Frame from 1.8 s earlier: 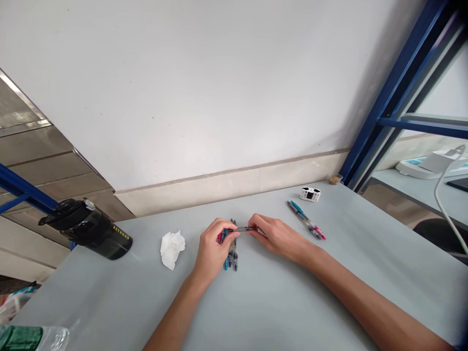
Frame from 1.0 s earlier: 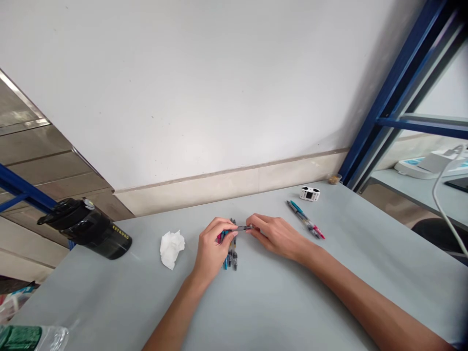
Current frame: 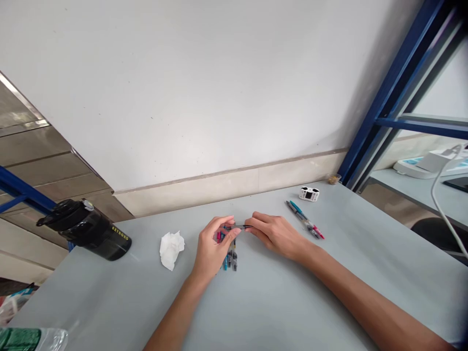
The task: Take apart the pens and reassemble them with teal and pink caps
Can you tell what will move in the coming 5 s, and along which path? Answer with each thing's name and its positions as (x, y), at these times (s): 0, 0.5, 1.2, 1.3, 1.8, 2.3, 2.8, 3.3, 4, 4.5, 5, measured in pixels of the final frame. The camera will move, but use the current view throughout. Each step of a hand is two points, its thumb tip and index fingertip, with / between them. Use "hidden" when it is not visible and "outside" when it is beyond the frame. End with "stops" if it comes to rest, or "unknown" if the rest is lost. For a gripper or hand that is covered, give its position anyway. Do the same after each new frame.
clear pen with gray grip: (244, 227) (248, 228) (255, 213) (270, 216) (284, 216) (256, 221) (238, 244) stops
clear pen with gray grip: (303, 221) (303, 221) (303, 221) (303, 221) (303, 221) (303, 221) (303, 221) (302, 222) (301, 222) (277, 206) (285, 207)
left hand: (237, 228)/(237, 222) (234, 227)/(236, 225) (236, 228)/(238, 225) (231, 224)/(234, 223) (226, 221)/(229, 224) (226, 220)/(229, 223) (225, 221)/(228, 223) (243, 244)/(245, 229) (242, 245)/(243, 227) (223, 222)/(225, 217) (225, 223)/(228, 219)
right hand: (250, 228)/(247, 230) (246, 229)/(247, 234) (268, 195)/(265, 205) (275, 191)/(276, 202) (292, 194)/(300, 207) (253, 221)/(247, 223) (246, 263)/(244, 253) (296, 212)/(303, 213) (296, 215)/(300, 216) (275, 206)/(272, 206) (289, 208)/(292, 210)

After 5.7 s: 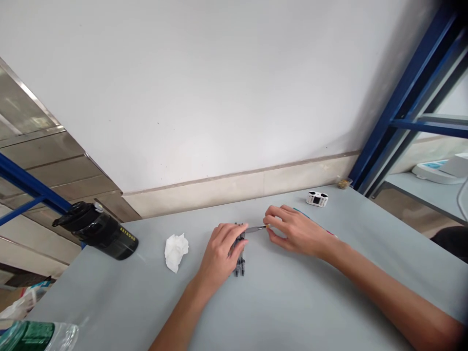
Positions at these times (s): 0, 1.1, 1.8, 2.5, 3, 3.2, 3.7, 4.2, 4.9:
clear pen with gray grip: (262, 227) (255, 234) (255, 235) (256, 233) (255, 233) (251, 232) (246, 225) (248, 230) (253, 236)
left hand: (242, 239)/(248, 227) (238, 228)/(227, 256) (234, 229)/(226, 253) (242, 233)/(242, 241) (238, 229)/(239, 248) (235, 228)/(236, 247) (217, 220)/(217, 245) (225, 224)/(226, 246) (245, 239)/(246, 237)
right hand: (272, 226)/(268, 227) (264, 233)/(261, 235) (262, 239)/(264, 243) (264, 235)/(260, 235) (263, 235)/(260, 234) (263, 236)/(256, 233) (270, 224)/(267, 226) (267, 229)/(263, 230) (262, 238)/(258, 240)

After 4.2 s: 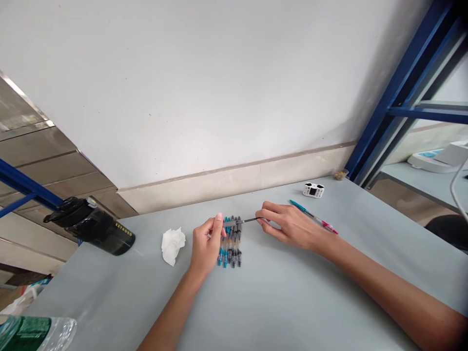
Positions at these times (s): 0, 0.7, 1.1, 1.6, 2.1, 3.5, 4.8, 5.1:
clear pen with gray grip: (244, 221) (248, 227) (249, 228) (250, 228) (250, 227) (252, 227) (297, 202) (302, 202)
left hand: (221, 216)/(222, 238) (241, 231)/(243, 229) (242, 233)/(245, 230) (242, 233)/(245, 231) (242, 231)/(244, 225) (242, 232)/(246, 225) (239, 229)/(241, 225) (238, 228)/(240, 226)
right hand: (263, 221)/(259, 222) (258, 230)/(255, 231) (258, 230)/(257, 233) (256, 231)/(257, 232) (258, 229)/(256, 231) (258, 230)/(256, 232) (298, 172)/(302, 190) (307, 173)/(311, 193)

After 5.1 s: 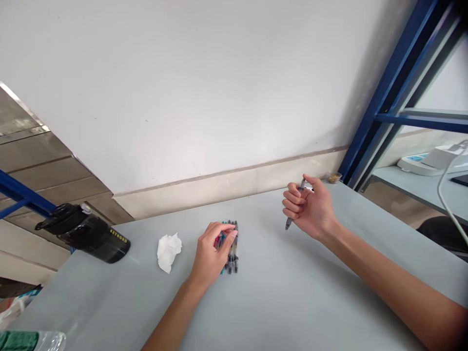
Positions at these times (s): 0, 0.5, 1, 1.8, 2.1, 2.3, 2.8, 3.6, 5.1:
clear pen with gray grip: (295, 206) (268, 210) (245, 244) (244, 241) (247, 248) (247, 243) (274, 223) (250, 238) (243, 247)
pen with teal grip and pink top: (307, 220) (307, 220) (307, 220) (307, 220) (307, 220) (307, 220) (307, 220) (307, 220) (278, 208)
left hand: (233, 232)/(235, 230) (230, 229)/(233, 228) (224, 224)/(229, 223) (219, 221)/(222, 220) (219, 221)/(222, 220) (218, 220)/(220, 219) (216, 219)/(218, 219) (226, 225)/(227, 224) (225, 225)/(225, 222)
right hand: (300, 177)/(304, 196) (266, 208)/(259, 214) (246, 271)/(238, 247) (253, 248)/(241, 253) (251, 247)/(244, 253) (254, 239)/(247, 248) (265, 245)/(275, 240) (260, 240)/(246, 246) (277, 209)/(274, 209)

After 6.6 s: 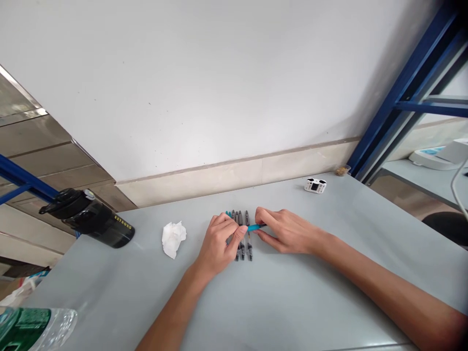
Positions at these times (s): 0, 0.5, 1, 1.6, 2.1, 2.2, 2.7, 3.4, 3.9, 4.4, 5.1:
pen with teal grip and pink top: (258, 227) (256, 222) (247, 213) (255, 221) (260, 224) (261, 224) (256, 222) (241, 215) (247, 223) (253, 216) (251, 209)
left hand: (243, 228)/(242, 242) (234, 218)/(235, 234) (219, 208)/(219, 233) (234, 215)/(234, 236) (244, 224)/(246, 223) (244, 226)/(247, 222) (244, 226)/(249, 220) (234, 216)/(235, 208) (238, 220)/(239, 213) (237, 219)/(239, 214) (243, 222)/(241, 218)
right hand: (257, 231)/(261, 229) (257, 228)/(256, 224) (267, 215)/(263, 215) (259, 225)/(259, 222) (259, 226)/(265, 228) (257, 227)/(263, 228) (258, 224)/(258, 226) (245, 217)/(244, 217) (247, 223)/(244, 224) (249, 211)/(252, 217) (259, 199)/(253, 208)

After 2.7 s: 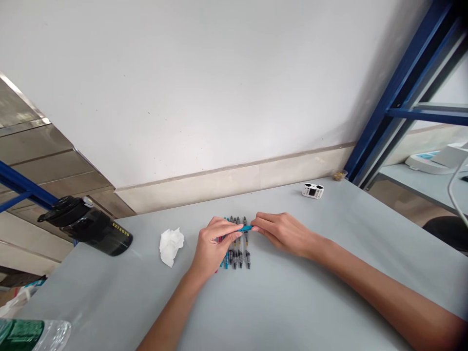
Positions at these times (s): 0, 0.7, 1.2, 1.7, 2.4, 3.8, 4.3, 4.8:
pen with teal grip and pink top: (253, 228) (239, 221) (244, 228) (249, 222) (247, 215) (273, 203) (255, 224) (249, 236)
left hand: (241, 232)/(246, 226) (231, 222)/(232, 213) (235, 226)/(237, 218) (234, 225)/(236, 220) (240, 228)/(238, 223) (234, 222)/(235, 226) (236, 223)/(238, 225) (227, 217)/(231, 219)
right hand: (255, 230)/(256, 232) (242, 222)/(242, 222) (244, 229)/(241, 229) (245, 217)/(249, 223) (255, 205)/(250, 214) (294, 179)/(275, 195) (246, 224)/(250, 230) (240, 233)/(244, 233)

